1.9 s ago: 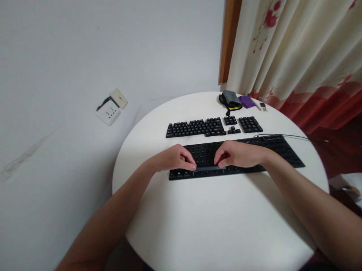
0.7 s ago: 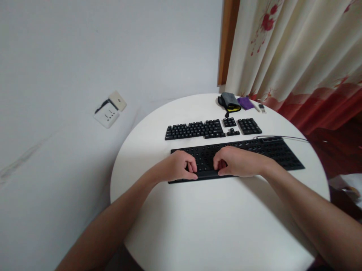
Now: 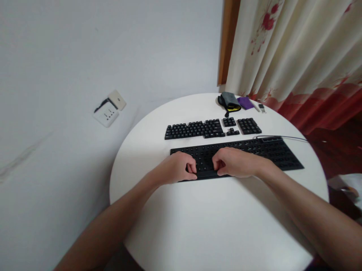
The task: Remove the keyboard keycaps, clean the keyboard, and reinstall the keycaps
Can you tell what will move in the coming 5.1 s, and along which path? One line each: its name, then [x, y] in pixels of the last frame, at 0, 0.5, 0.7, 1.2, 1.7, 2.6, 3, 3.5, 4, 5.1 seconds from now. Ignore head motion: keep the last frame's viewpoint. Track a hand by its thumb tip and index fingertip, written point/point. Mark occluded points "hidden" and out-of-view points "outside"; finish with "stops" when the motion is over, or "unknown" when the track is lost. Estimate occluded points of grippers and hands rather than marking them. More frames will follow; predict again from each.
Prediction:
black keyboard base: [234, 158] [234, 158] [234, 158] [234, 158] [234, 158] [233, 158] [227, 163] stops
black modifier keycap: [206, 136] [206, 136] [206, 136] [206, 136] [206, 136] [206, 136] [206, 136] [206, 136] [206, 136] [202, 143]
left hand: [196, 178]/[194, 176] [196, 173]/[188, 171] [196, 173]/[188, 171] [205, 173]/[194, 170] [206, 169]/[198, 169] [202, 182]/[208, 147] [194, 184]/[202, 147] [199, 162]/[201, 144] [201, 169]/[203, 148] [197, 150]/[199, 144]
right hand: [221, 174]/[220, 173] [223, 173]/[227, 168] [223, 173]/[226, 168] [215, 171]/[224, 167] [215, 174]/[223, 167] [218, 141]/[224, 149] [217, 141]/[224, 149] [218, 140]/[224, 149] [220, 139]/[217, 141] [199, 150]/[202, 144]

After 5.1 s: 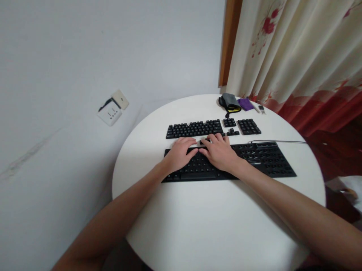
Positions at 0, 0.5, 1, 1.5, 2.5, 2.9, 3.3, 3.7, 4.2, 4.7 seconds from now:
black modifier keycap: [202, 142] [202, 142] [201, 142] [200, 147] [223, 173] [222, 174] [221, 174] [221, 174] [221, 174] hidden
black modifier keycap: [208, 140] [206, 141] [206, 140] [213, 145] [218, 145] [220, 148] [225, 167] [226, 172] stops
left hand: [197, 149]/[199, 144] [202, 151]/[203, 145] [200, 147]/[203, 144] [199, 149]/[200, 151] [223, 176]/[225, 174] stops
right hand: [199, 149]/[202, 143] [203, 144]/[205, 147] [204, 144]/[205, 147] [214, 147]/[215, 147] [217, 149]/[215, 146] [220, 151]/[216, 150] [231, 168]/[223, 169] [233, 173]/[227, 174] [231, 172]/[228, 175] [229, 174]/[228, 174]

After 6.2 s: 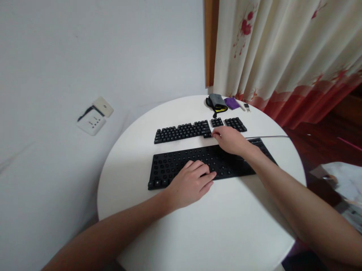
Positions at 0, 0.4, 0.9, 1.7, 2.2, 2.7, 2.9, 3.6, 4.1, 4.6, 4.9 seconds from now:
black modifier keycap: [206, 136] [205, 137] [198, 142] [193, 146] [197, 156] [212, 170] [218, 172] [225, 172] [224, 174] hidden hidden
black modifier keycap: [211, 135] [210, 135] [203, 140] [198, 143] [206, 138] [210, 135] stops
left hand: [213, 183]/[217, 176] [205, 169]/[210, 165] [190, 150]/[193, 147] [191, 151]/[194, 148] [198, 159]/[200, 153] [210, 171]/[213, 166] [215, 174]/[217, 168] [225, 174]/[225, 172] [225, 174]/[224, 174] stops
right hand: [214, 136]/[212, 140] [202, 142]/[205, 137] [195, 150]/[198, 144] [197, 146]/[196, 149] [204, 139]/[205, 138] [207, 137]/[208, 136] stops

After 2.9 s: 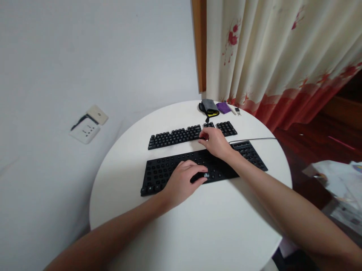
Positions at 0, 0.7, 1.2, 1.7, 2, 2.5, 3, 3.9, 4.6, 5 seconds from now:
black modifier keycap: [201, 139] [200, 139] [200, 140] [201, 139] [201, 139] [203, 134] [220, 170] [218, 176] stops
left hand: [205, 177]/[208, 171] [215, 177]/[215, 175] [215, 177]/[215, 177] [215, 177]/[214, 179] [215, 177]/[214, 180] [214, 178]/[213, 180] [214, 179]/[217, 178] [214, 178]/[217, 177] [214, 178]/[216, 178] [206, 174]/[215, 176]
right hand: [199, 141]/[200, 140] [199, 141]/[199, 140] [198, 142]/[199, 141] [200, 141]/[201, 140] [200, 141]/[201, 140] [201, 135]/[202, 135] [221, 170]/[220, 169] [221, 176]/[219, 175] [221, 176]/[221, 182] [229, 169]/[223, 171]

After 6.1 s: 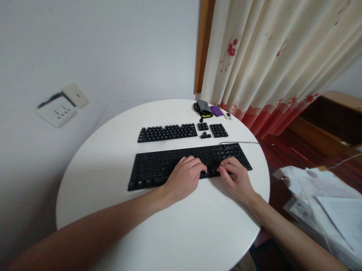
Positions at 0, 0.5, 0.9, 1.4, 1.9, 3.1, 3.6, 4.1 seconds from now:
small black arrow keycap: [202, 137] [202, 137] [202, 137] [202, 137] [202, 137] [203, 137] [214, 155] [222, 169]
left hand: [199, 170]/[207, 173] [200, 171]/[205, 175] [199, 171]/[206, 174] [199, 170]/[206, 174] [204, 167]/[209, 167] [202, 138]/[203, 141] [213, 157]/[215, 155] [221, 170]/[224, 170]
right hand: [221, 168]/[218, 173] [218, 169]/[215, 175] [229, 162]/[224, 165] [252, 154]/[242, 155] [248, 155]/[240, 157] [207, 139]/[205, 140] [208, 137]/[206, 136] [213, 134]/[211, 133]

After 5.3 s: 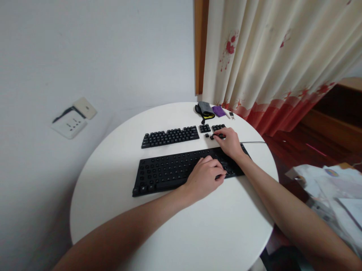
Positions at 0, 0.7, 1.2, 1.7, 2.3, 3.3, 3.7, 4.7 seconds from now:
small black arrow keycap: [213, 136] [213, 136] [216, 134] [231, 161] [229, 173] [228, 174] [228, 175] [231, 174]
right hand: [215, 136]/[213, 134] [215, 136]/[213, 134] [217, 134]/[216, 132] [233, 161]/[231, 159] [232, 172]/[229, 174] [232, 175]/[227, 176] [232, 175]/[229, 178] [237, 172]/[233, 173]

